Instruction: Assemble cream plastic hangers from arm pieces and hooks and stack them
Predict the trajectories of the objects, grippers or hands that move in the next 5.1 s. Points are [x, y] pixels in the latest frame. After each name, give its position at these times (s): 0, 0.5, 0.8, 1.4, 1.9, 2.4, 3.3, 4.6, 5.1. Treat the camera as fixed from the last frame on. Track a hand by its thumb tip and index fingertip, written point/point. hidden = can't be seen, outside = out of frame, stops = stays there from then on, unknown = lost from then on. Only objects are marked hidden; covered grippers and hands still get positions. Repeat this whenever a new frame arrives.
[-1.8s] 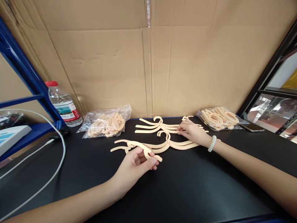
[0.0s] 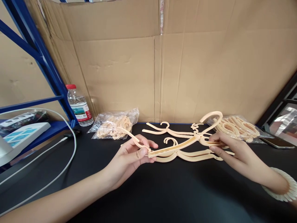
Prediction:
cream plastic hanger with hook: [200, 136] [199, 138] [198, 142] [197, 143] [191, 137] [186, 133] [174, 153] [178, 153] [178, 153]
cream curved hanger arm piece: [135, 140] [136, 139] [138, 141] [139, 141] [135, 142] [131, 144] [125, 172] [132, 153] [132, 153]
left hand: [149, 149]/[148, 151] [149, 150]/[148, 152] [150, 153]/[149, 154] [153, 153]/[147, 155] [153, 152]/[143, 155] [149, 147]/[144, 151] [163, 202]/[172, 195] [165, 196]/[177, 189] [165, 193]/[176, 191]
right hand: [211, 147]/[211, 146] [212, 146]/[213, 145] [213, 147]/[211, 143] [210, 149]/[208, 148] [209, 151]/[205, 149] [207, 150]/[204, 148] [200, 161]/[196, 165] [208, 144]/[206, 148] [209, 135]/[206, 138]

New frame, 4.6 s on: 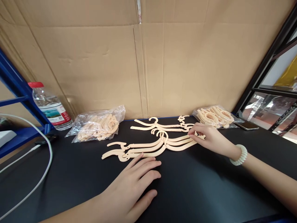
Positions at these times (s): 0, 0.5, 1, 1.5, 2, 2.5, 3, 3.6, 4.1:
cream plastic hanger with hook: [155, 126] [155, 126] [155, 126] [155, 126] [155, 126] [155, 126] [155, 127] [176, 112] [179, 134]
cream curved hanger arm piece: [182, 121] [182, 121] [182, 119] [180, 118] [159, 132] [128, 151] [122, 149] [115, 154] [121, 139]
left hand: [151, 189]/[162, 181] [151, 186]/[162, 182] [150, 189]/[161, 185] [148, 191]/[160, 185] [151, 175]/[157, 160] [139, 152]/[142, 162] [130, 148]/[133, 164] [137, 153]/[136, 152] [134, 143]/[135, 145]
right hand: [191, 135]/[190, 138] [192, 126]/[190, 129] [178, 120]/[178, 116] [175, 118]/[175, 115] [170, 124]/[168, 124] [160, 142]/[158, 144] [167, 130]/[167, 132] [182, 125]/[180, 125] [188, 140]/[184, 142]

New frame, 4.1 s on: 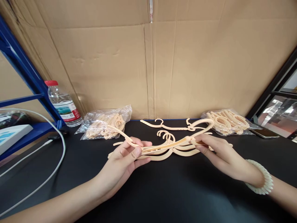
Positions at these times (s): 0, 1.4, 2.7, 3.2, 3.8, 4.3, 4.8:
cream curved hanger arm piece: [128, 140] [129, 135] [128, 139] [136, 135] [136, 135] [143, 139] [140, 132]
left hand: [141, 145]/[142, 147] [141, 144]/[140, 146] [143, 149]/[137, 152] [145, 148]/[145, 151] [146, 151]/[143, 150] [146, 152]/[143, 158] [145, 148]/[144, 149]

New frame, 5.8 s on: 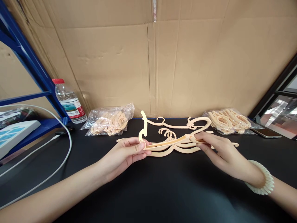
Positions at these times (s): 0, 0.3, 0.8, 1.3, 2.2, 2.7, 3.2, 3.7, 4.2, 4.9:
cream plastic hanger with hook: [190, 136] [189, 135] [188, 138] [187, 134] [187, 130] [187, 127] [175, 143] [173, 148] stops
cream curved hanger arm piece: [145, 129] [148, 132] [146, 133] [138, 129] [127, 143] [127, 134] [109, 173] [114, 162] [114, 162] [112, 165]
left hand: [148, 143]/[150, 144] [149, 144]/[149, 148] [151, 149]/[145, 154] [146, 143]/[144, 145] [146, 143]/[140, 146] [143, 141]/[146, 148] [149, 164]/[161, 156] [148, 161]/[154, 161] [148, 159]/[157, 148] [150, 162]/[161, 152]
right hand: [199, 144]/[192, 142] [199, 144]/[192, 144] [197, 146]/[193, 149] [197, 149]/[191, 147] [195, 147]/[189, 145] [196, 145]/[191, 145] [192, 155]/[180, 153] [191, 158]/[183, 160] [191, 153]/[180, 143] [184, 127]/[177, 123]

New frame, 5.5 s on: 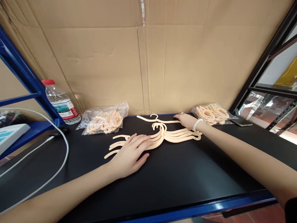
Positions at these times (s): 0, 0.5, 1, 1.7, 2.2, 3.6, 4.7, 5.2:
cream plastic hanger with hook: [156, 120] [156, 120] [156, 120] [158, 120] [165, 107] [180, 120] [178, 126] [177, 125]
cream curved hanger arm piece: [181, 114] [181, 111] [149, 145] [145, 143] [133, 131] [131, 136] [133, 131] [132, 130]
left hand: [146, 153]/[155, 145] [145, 154]/[154, 146] [151, 144]/[152, 139] [148, 142]/[147, 148] [138, 131]/[136, 138] [145, 141]/[143, 140] [144, 138]/[142, 140] [144, 140]/[139, 141]
right hand: [174, 122]/[173, 118] [176, 113]/[176, 111] [148, 148]/[152, 137] [170, 123]/[170, 122] [180, 116]/[179, 117] [184, 128]/[187, 133] [182, 133]/[185, 137] [182, 133]/[186, 138]

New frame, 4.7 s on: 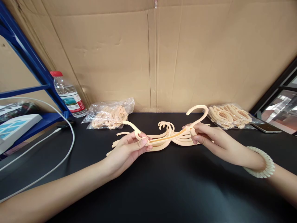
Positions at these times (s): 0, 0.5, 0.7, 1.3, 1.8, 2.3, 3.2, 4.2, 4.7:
cream plastic hanger with hook: [190, 128] [190, 127] [189, 128] [187, 129] [185, 131] [185, 128] [189, 124] stops
cream curved hanger arm piece: [137, 131] [135, 130] [136, 131] [134, 131] [131, 132] [126, 132] [134, 130] [130, 129] [134, 124]
left hand: [149, 139]/[146, 141] [149, 141]/[144, 142] [150, 141]/[144, 142] [148, 143]/[141, 144] [146, 146]/[138, 144] [148, 139]/[137, 141] [147, 136]/[146, 136] [143, 135]/[144, 130] [145, 134]/[146, 132]
right hand: [194, 136]/[198, 141] [194, 136]/[198, 142] [194, 137]/[198, 143] [193, 138]/[195, 144] [193, 140]/[194, 147] [192, 141]/[185, 133] [194, 136]/[187, 128] [195, 135]/[191, 134] [194, 136]/[193, 137]

